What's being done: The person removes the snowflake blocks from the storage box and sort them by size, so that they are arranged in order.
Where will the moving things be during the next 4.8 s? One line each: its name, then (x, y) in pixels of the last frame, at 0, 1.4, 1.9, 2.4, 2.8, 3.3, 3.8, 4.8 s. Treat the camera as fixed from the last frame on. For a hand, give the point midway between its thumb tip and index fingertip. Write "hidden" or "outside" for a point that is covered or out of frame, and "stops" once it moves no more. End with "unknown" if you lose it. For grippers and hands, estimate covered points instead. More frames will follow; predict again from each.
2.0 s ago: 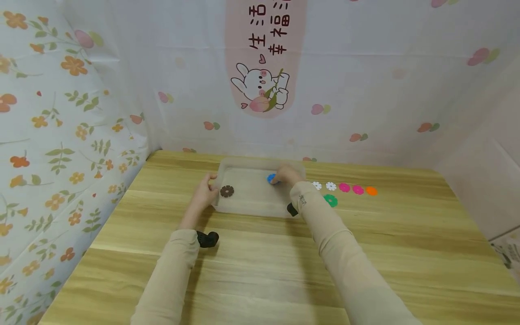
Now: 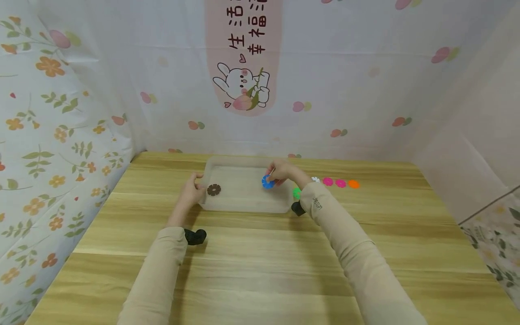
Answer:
blue snowflake block: (268, 181) (299, 181) (319, 188) (332, 194) stops
right hand: (270, 179) (302, 177) (323, 184) (336, 189) (335, 191) (337, 189) (335, 184) (306, 169)

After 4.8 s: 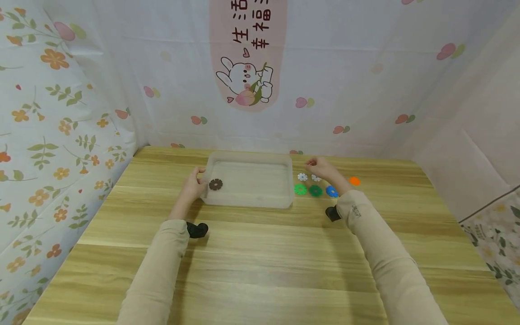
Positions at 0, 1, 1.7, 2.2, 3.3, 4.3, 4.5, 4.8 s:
right hand: (308, 166) (284, 161) (256, 166) (239, 173) (222, 184) (222, 190) (219, 188) (222, 185)

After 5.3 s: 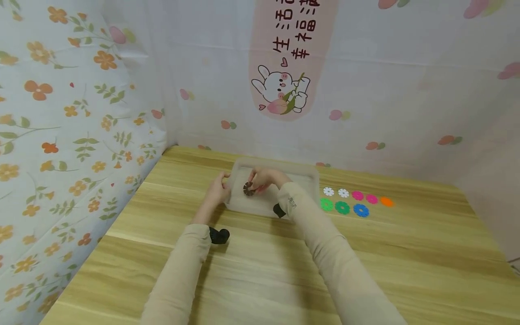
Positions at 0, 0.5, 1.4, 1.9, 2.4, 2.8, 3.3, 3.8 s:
brown snowflake block: (249, 189) (267, 189) (293, 189) (310, 185) (328, 185) (348, 192) (370, 201) hidden
right hand: (252, 188) (270, 186) (297, 185) (312, 181) (334, 180) (356, 187) (378, 197) unknown

